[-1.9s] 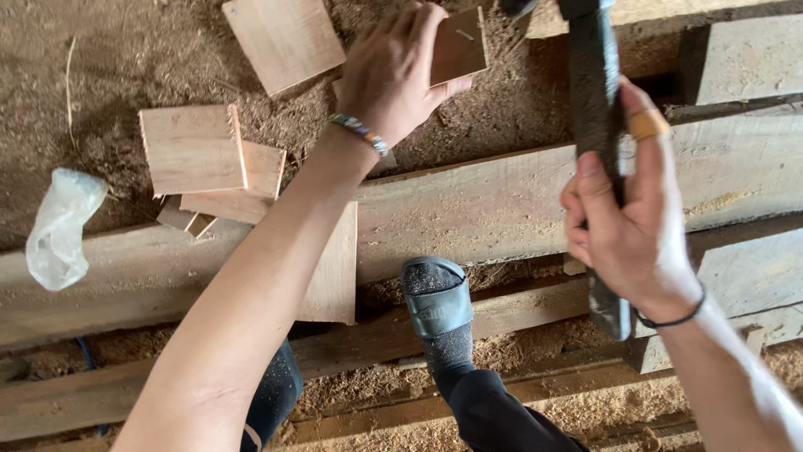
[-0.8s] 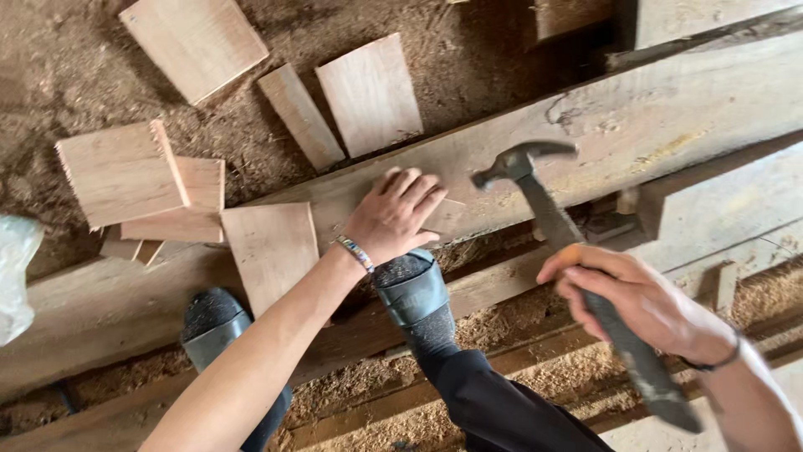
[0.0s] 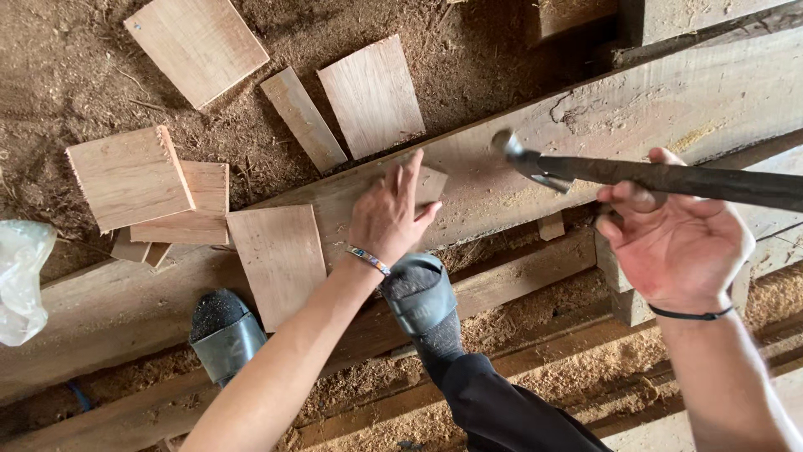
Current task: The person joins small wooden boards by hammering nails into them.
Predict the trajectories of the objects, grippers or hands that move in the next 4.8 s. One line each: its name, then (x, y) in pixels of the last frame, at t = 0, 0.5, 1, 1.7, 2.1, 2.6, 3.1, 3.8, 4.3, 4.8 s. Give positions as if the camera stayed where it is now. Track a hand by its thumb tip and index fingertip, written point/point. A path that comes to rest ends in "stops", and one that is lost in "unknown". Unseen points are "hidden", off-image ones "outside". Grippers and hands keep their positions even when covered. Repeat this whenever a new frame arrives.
claw hammer: (634, 176) (621, 180) (519, 243) (435, 165) (469, 216) (492, 290) (558, 268) (517, 271) (500, 300) (499, 255)
short wooden strip with nail: (427, 187) (427, 219) (431, 211) (419, 225) (416, 225) (436, 215) (428, 219) (454, 247) (459, 249) (459, 240)
left hand: (438, 209)/(412, 154) (441, 211)/(423, 185) (423, 218)/(427, 172) (418, 214)/(414, 180) (409, 193)/(409, 189) (438, 148)/(433, 148) (421, 198)/(412, 176) (464, 231)/(461, 216) (465, 222)/(461, 220) (463, 217)/(457, 214)
right hand: (688, 182)/(652, 173) (575, 165)/(579, 176) (465, 234)/(466, 235) (393, 151)/(394, 159) (435, 199)/(440, 205) (449, 264)/(455, 265) (512, 271)/(519, 266) (487, 290)/(503, 288) (476, 322)/(493, 311) (487, 278)/(487, 274)

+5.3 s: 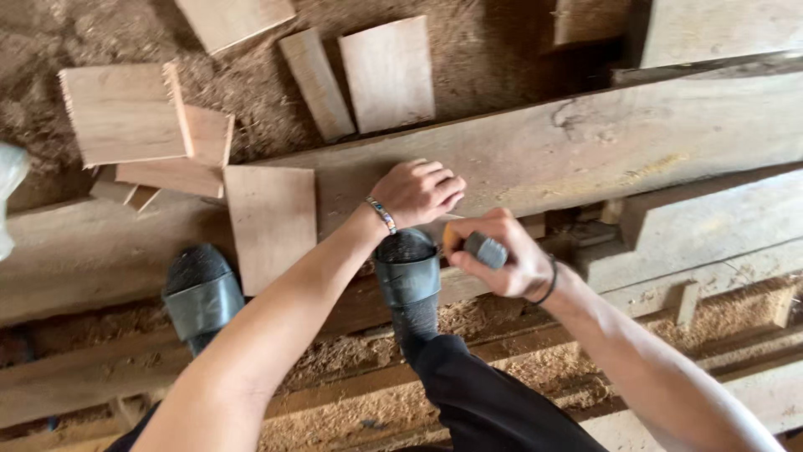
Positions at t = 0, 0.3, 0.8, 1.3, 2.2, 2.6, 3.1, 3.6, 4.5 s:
claw hammer: (474, 246) (480, 253) (514, 301) (519, 334) (616, 259) (578, 249) (559, 245) (574, 259) (561, 284)
short wooden strip with nail: (444, 222) (444, 220) (443, 216) (441, 221) (456, 251) stops
left hand: (459, 194)/(454, 189) (469, 177)/(461, 167) (466, 183)/(459, 175) (463, 185)/(458, 175) (483, 218)/(498, 189) (487, 185)/(495, 178) (477, 193)/(481, 181) (386, 174)/(391, 173) (25, 173)/(7, 177)
right hand: (457, 260)/(460, 262) (460, 263)/(461, 257) (485, 328)/(495, 325) (521, 369)/(527, 354) (621, 285)/(611, 283) (595, 304)/(597, 293) (569, 292)/(561, 278) (545, 266)/(529, 262) (586, 277)/(558, 270)

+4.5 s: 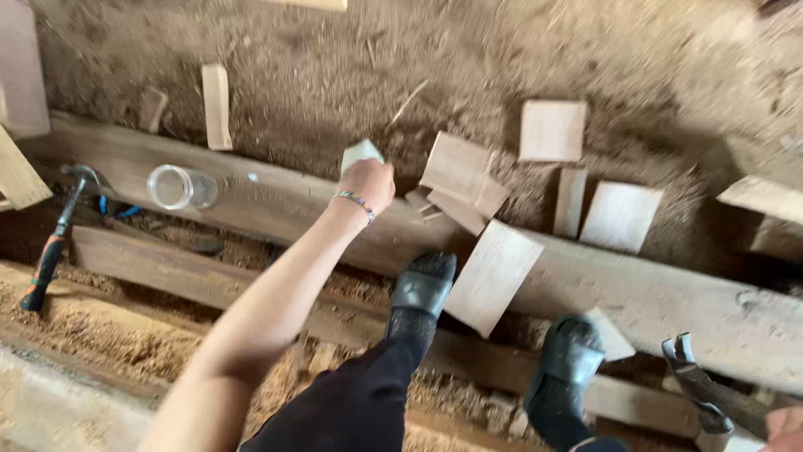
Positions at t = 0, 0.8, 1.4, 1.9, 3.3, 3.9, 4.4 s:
claw hammer: (734, 402) (768, 393) (768, 432) (755, 438) (520, 354) (518, 332) (509, 333)
clear plastic bag of nails: (361, 156) (340, 162) (340, 160) (339, 161) (328, 160) stops
narrow wooden strip: (418, 200) (418, 200) (418, 200) (418, 200) (386, 171) (394, 153) (448, 194)
left hand: (396, 179)/(382, 176) (336, 177)/(336, 172) (334, 158)/(333, 156) (327, 158)/(328, 156) (375, 173)/(367, 171) (365, 159)/(359, 157) (422, 190)/(419, 185)
right hand: (760, 404)/(734, 389) (775, 405)/(738, 392) outside outside (493, 343)/(493, 337) (505, 333)/(516, 317) (502, 338)/(515, 314)

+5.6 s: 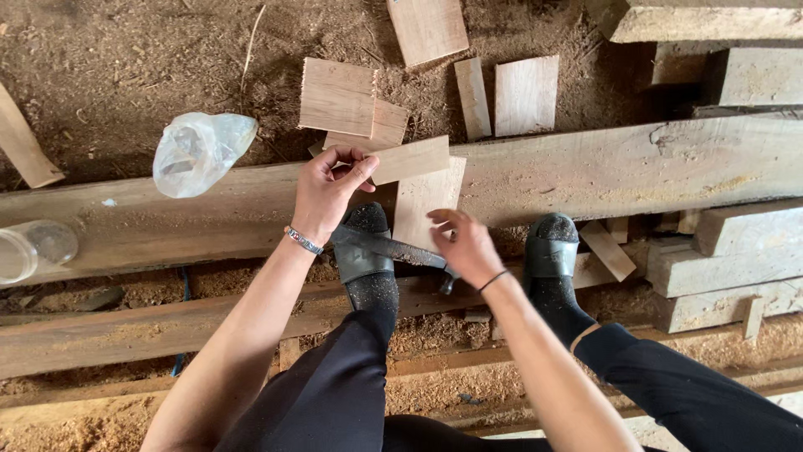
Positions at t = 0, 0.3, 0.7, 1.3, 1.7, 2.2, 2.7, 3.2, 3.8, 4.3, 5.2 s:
narrow wooden strip: (404, 161) (415, 172) (413, 191) (380, 213) (378, 211) (394, 207) (413, 211) (416, 208) (358, 176) (222, 168) (222, 168)
left hand: (374, 163)/(369, 165) (378, 169)/(375, 170) (372, 162)/(385, 165) (402, 190)/(400, 180) (411, 210)/(414, 197) (413, 201)/(417, 191) (409, 201)/(412, 178) (409, 191)/(415, 167) (371, 168)/(380, 143) (326, 155)/(323, 139) (380, 132)/(388, 116)
right hand: (434, 234)/(430, 218) (486, 183)/(472, 170) (460, 198)/(464, 176) (429, 209)/(428, 186) (427, 203)/(428, 180) (425, 204)/(429, 186) (433, 199)/(438, 191) (446, 187)/(445, 182) (435, 207)/(436, 198) (426, 217)/(427, 209) (433, 227)/(434, 218)

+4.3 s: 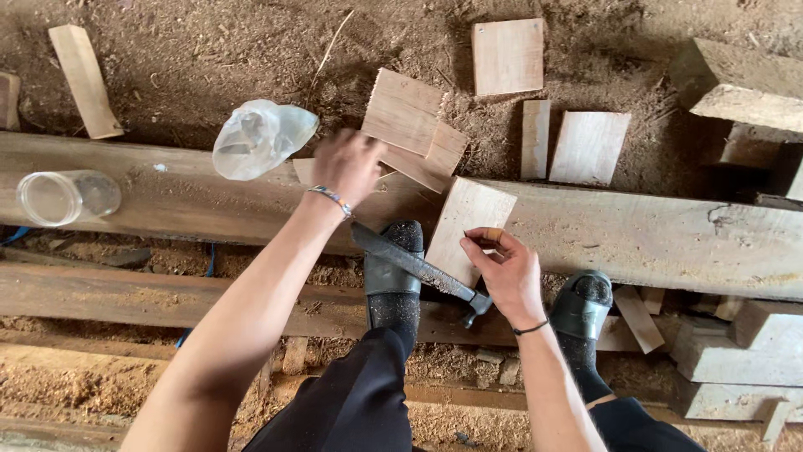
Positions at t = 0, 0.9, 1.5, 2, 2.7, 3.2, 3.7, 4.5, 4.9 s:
square wooden board: (430, 157) (437, 143) (405, 130) (406, 124) (425, 200) (418, 194) (424, 195) (413, 190) (421, 196)
left hand: (377, 164)/(378, 148) (436, 153)/(447, 140) (371, 112)/(369, 128) (387, 125)/(370, 131) (421, 202)/(408, 189) (407, 206)/(417, 183) (416, 206)/(414, 197) (425, 206)/(428, 192) (432, 205)/(425, 197)
right hand: (465, 245)/(467, 237) (469, 256)/(470, 247) (473, 257)/(475, 249) (469, 257)/(470, 249) (463, 205)/(462, 196) (452, 206)/(451, 194) (446, 207)/(450, 196) (430, 206)/(432, 204) (441, 217)/(450, 194)

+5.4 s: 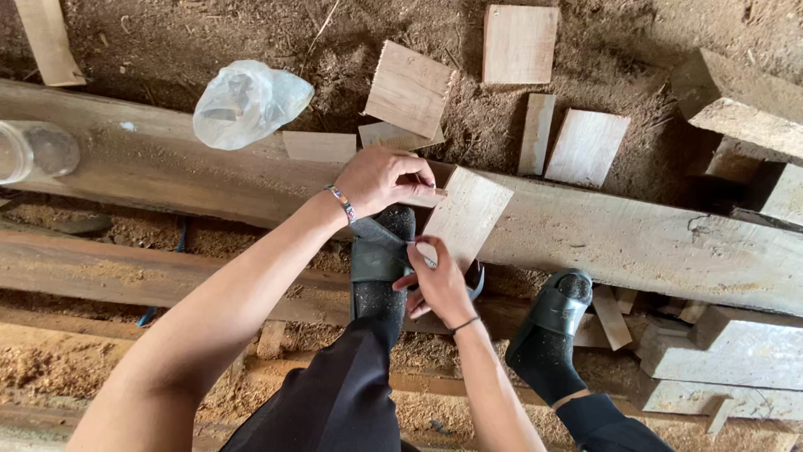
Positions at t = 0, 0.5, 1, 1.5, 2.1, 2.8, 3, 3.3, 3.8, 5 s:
claw hammer: (412, 251) (411, 251) (473, 343) (483, 321) (492, 304) (501, 295) (516, 291) (506, 293) (517, 296) (528, 259)
square wooden board: (420, 185) (407, 181) (410, 182) (353, 171) (356, 183) (356, 183) (356, 183) (358, 177) (371, 191) (441, 204)
left hand: (432, 194)/(426, 183) (424, 171)/(419, 167) (425, 168)/(420, 160) (356, 131)/(352, 130) (389, 93)/(377, 95) (395, 117)/(382, 118) (370, 140)/(361, 138) (354, 171)/(342, 166) (371, 195)/(359, 187) (427, 197)/(427, 195)
right hand: (412, 247)/(416, 241) (425, 252)/(418, 249) (481, 318)/(482, 305) (486, 356)/(519, 308) (489, 344)/(520, 305) (497, 332)/(518, 296) (503, 330)/(523, 296) (496, 330)/(513, 297) (503, 321)/(526, 290) (506, 275)/(540, 253)

